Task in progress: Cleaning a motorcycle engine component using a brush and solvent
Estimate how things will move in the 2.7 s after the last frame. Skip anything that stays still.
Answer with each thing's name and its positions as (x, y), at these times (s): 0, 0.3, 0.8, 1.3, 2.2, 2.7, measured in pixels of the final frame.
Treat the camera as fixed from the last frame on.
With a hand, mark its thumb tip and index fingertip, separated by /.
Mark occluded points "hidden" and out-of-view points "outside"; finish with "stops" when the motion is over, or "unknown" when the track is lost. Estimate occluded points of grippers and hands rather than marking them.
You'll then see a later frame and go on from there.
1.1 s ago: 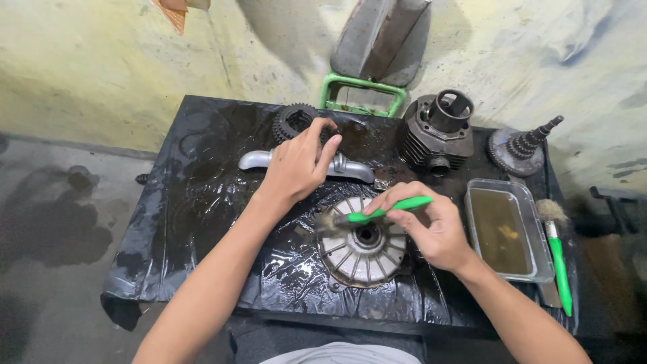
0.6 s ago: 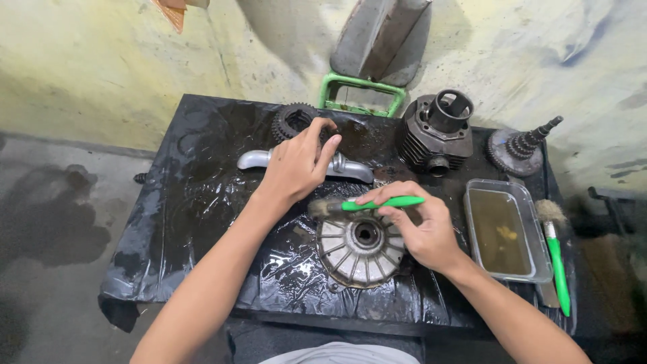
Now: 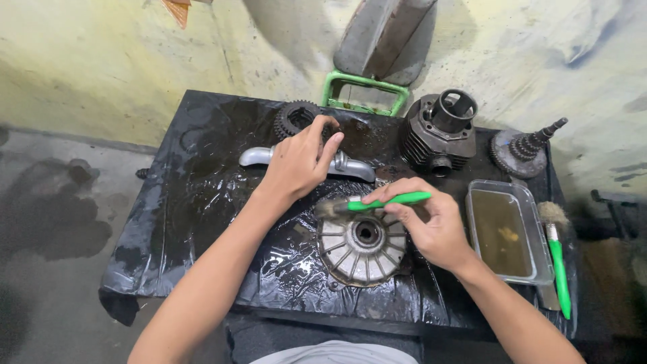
green-handled flat paintbrush: (373, 203) (379, 204) (368, 202) (378, 209) (375, 222) (387, 229)
right hand: (384, 203)/(379, 204) (390, 201)/(385, 203) (379, 204)/(373, 205) (389, 210)/(382, 212) (383, 245)/(375, 254) (413, 249)/(396, 267)

